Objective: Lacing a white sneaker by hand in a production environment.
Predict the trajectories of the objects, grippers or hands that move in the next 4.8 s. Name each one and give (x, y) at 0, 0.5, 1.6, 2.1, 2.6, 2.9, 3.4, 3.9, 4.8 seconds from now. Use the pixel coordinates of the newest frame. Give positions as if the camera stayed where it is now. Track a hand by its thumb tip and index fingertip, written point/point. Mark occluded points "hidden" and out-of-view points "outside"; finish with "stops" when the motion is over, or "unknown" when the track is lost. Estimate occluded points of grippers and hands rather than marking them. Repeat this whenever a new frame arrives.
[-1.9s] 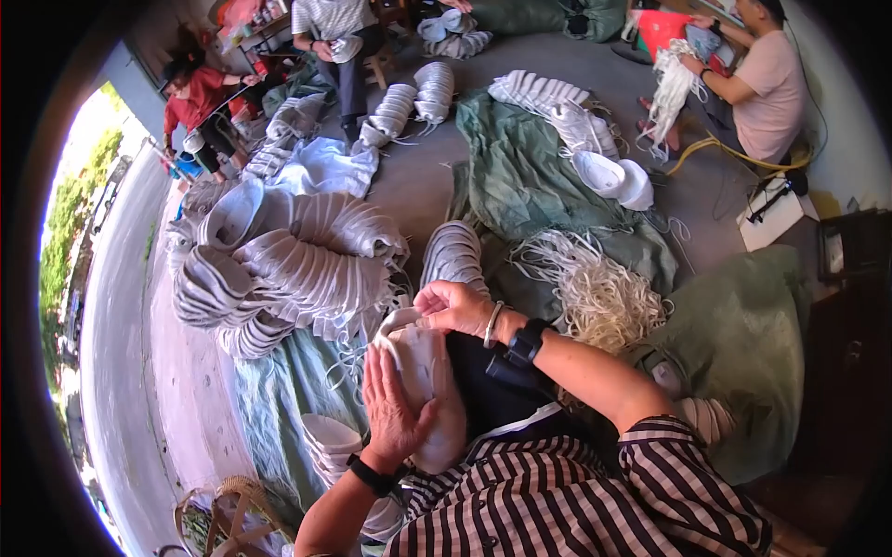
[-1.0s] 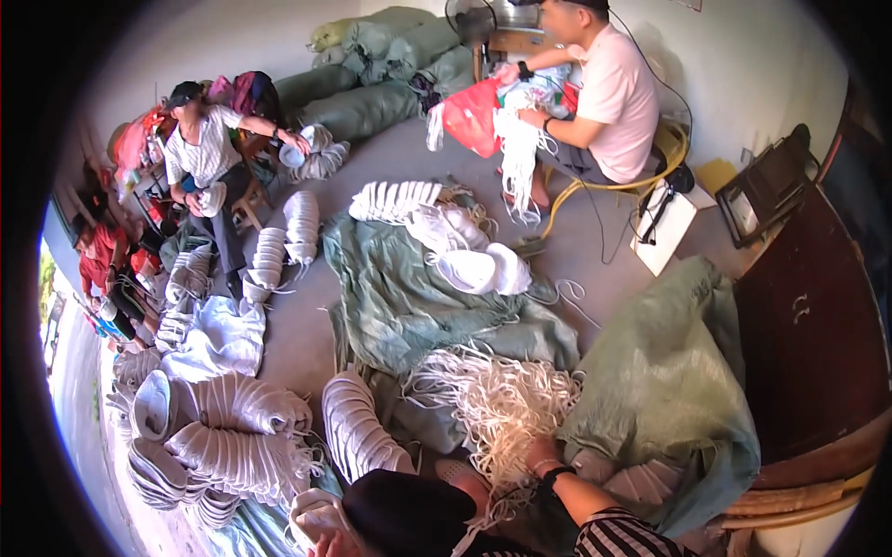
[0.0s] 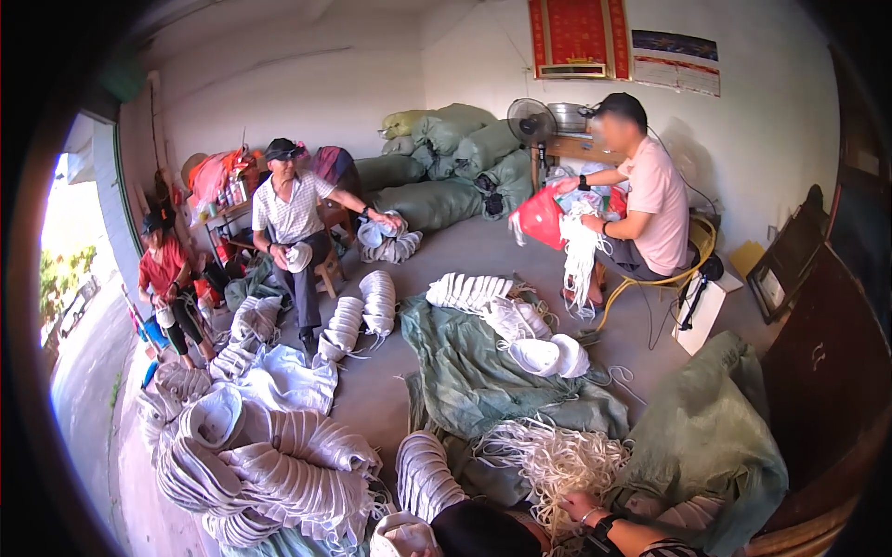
white sneaker upper: (406, 540) outside outside stops
flat white shoelace: hidden (528, 511) (461, 523) (490, 549) outside outside outside outside outside
right hand: (557, 506)/(566, 508) (512, 500)/(522, 505) (574, 385)/(567, 395) (595, 401)/(596, 408) (511, 491)/(500, 475) outside (544, 524)/(549, 529) outside outside

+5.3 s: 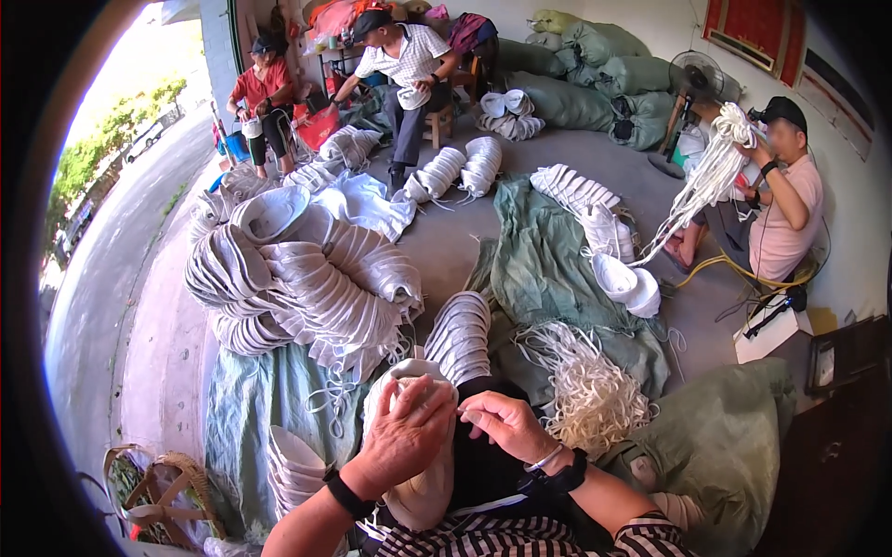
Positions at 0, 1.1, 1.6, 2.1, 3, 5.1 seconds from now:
white sneaker upper: (414, 446) (409, 437) (406, 438) (409, 438) (429, 436) (456, 428)
flat white shoelace: (459, 412) (418, 387) (420, 385) (419, 378) (430, 449) (389, 469)
left hand: (437, 433)/(451, 408) (438, 468)/(447, 436) (426, 511)/(439, 479) (417, 481)/(421, 463) (420, 452)/(400, 454) unknown
right hand: (468, 417)/(461, 415) (422, 394)/(430, 393) (427, 387)/(428, 386) (427, 379)/(417, 386) (440, 446)/(444, 446) (750, 381)/(754, 377)

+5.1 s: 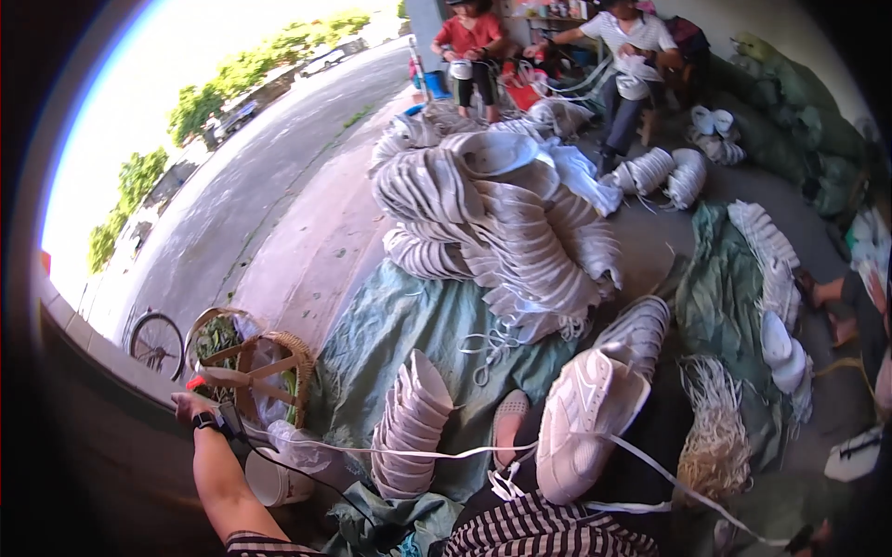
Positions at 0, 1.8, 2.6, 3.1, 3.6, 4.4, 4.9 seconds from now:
white sneaker upper: (585, 421) (557, 400) (547, 400) (546, 403) (557, 413) (577, 419) (584, 421)
flat white shoelace: (557, 439) (607, 447) (605, 460) (607, 466) (620, 416) (609, 441) (614, 442)
left hand: (177, 389)/(193, 396) (609, 442)/(603, 439) (575, 440)/(585, 425) (606, 442)/(591, 441) (624, 401)/(618, 408) (569, 427)/(571, 434) (578, 436)/(570, 442)
right hand: (829, 494)/(832, 493) (607, 439)/(613, 428) (612, 455)/(606, 433) (609, 446)/(619, 436) (615, 426)/(611, 439) (665, 413)/(652, 425) (656, 410)/(642, 420)

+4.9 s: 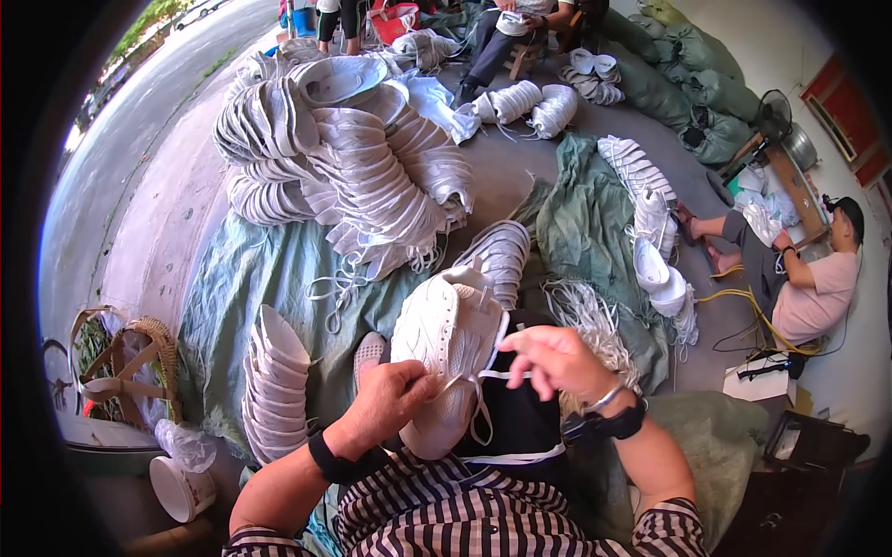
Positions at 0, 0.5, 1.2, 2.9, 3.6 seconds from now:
white sneaker upper: (445, 359) (441, 358) (433, 367) (459, 380) (459, 380)
flat white shoelace: (477, 383) (458, 370) (453, 382) (501, 335) (488, 342)
left hand: (433, 381)/(427, 389) (446, 388)/(433, 393) (441, 377)/(448, 344) (491, 315)/(498, 311) (491, 322)/(478, 306)
right hand: (520, 343)/(506, 354) (461, 367)/(457, 386) (447, 375)/(447, 372) (530, 289)/(524, 293) (506, 303)/(470, 301)

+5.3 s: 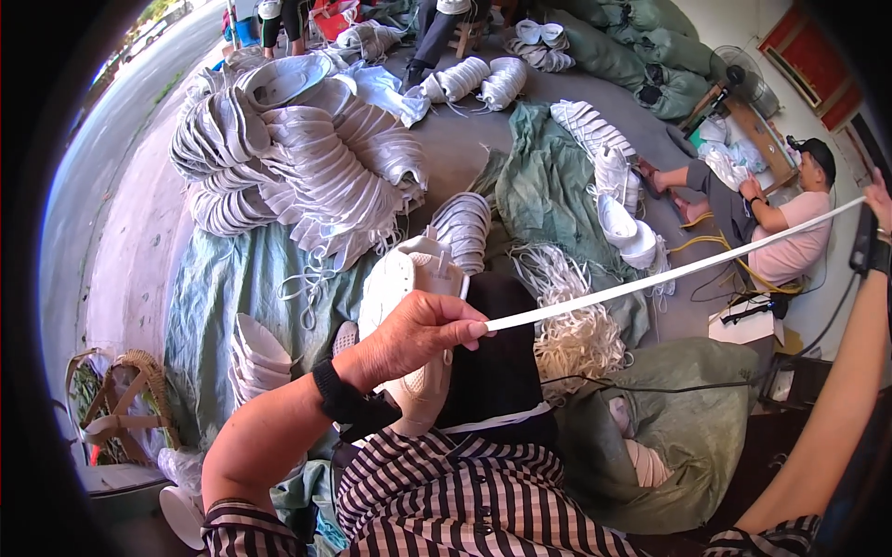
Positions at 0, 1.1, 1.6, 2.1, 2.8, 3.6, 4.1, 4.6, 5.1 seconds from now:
flat white shoelace: (613, 292) (448, 336) (457, 343) (420, 311) (444, 313) (421, 361) (405, 384) (433, 369) (455, 315)
left hand: (482, 330)/(488, 330) (429, 356)/(420, 351) (437, 356)/(443, 345) (434, 377)/(434, 355) (403, 334)/(402, 326) (416, 323)/(424, 307) (447, 362)/(450, 338) (440, 367)/(440, 339) (388, 303)/(396, 310)
right hand: (866, 162)/(873, 161) (444, 345)/(453, 362) (465, 350)/(465, 361) (431, 235)/(438, 272) (515, 278)/(536, 276) (500, 342)/(530, 323) (469, 371)/(500, 345) (480, 376)/(502, 349) (552, 298)/(545, 299)

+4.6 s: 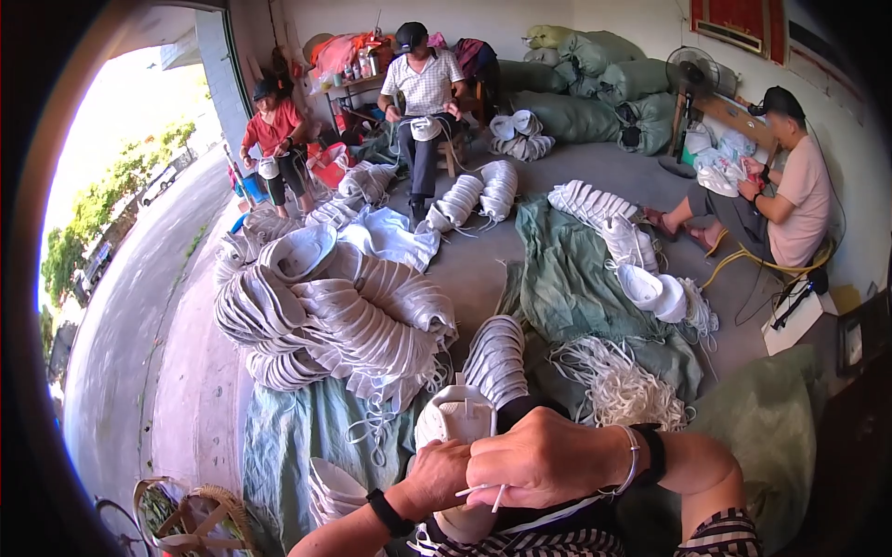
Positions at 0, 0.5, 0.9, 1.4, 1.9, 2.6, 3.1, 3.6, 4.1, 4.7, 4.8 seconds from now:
flat white shoelace: (481, 490) (495, 442) (470, 468) (466, 475) (470, 482) (470, 476) (481, 472) (492, 470) (488, 469) (482, 468) (479, 469)
left hand: (485, 488)/(481, 467) (432, 447)/(441, 451) (250, 416)/(254, 422) (254, 448)/(265, 458) (442, 482)/(432, 492) (438, 475)/(440, 485) (440, 462)/(451, 469) (442, 464)/(453, 466) (445, 472)/(446, 475) stops
right hand: (479, 505)/(492, 485) (552, 423)/(550, 423) (711, 367)/(703, 364) (641, 385)/(633, 383) (508, 467)/(512, 463) (498, 465)/(503, 461) (498, 467)/(500, 464) (481, 425)/(484, 431) (472, 439)/(471, 445) (464, 458)/(465, 452) (457, 454)/(461, 454)

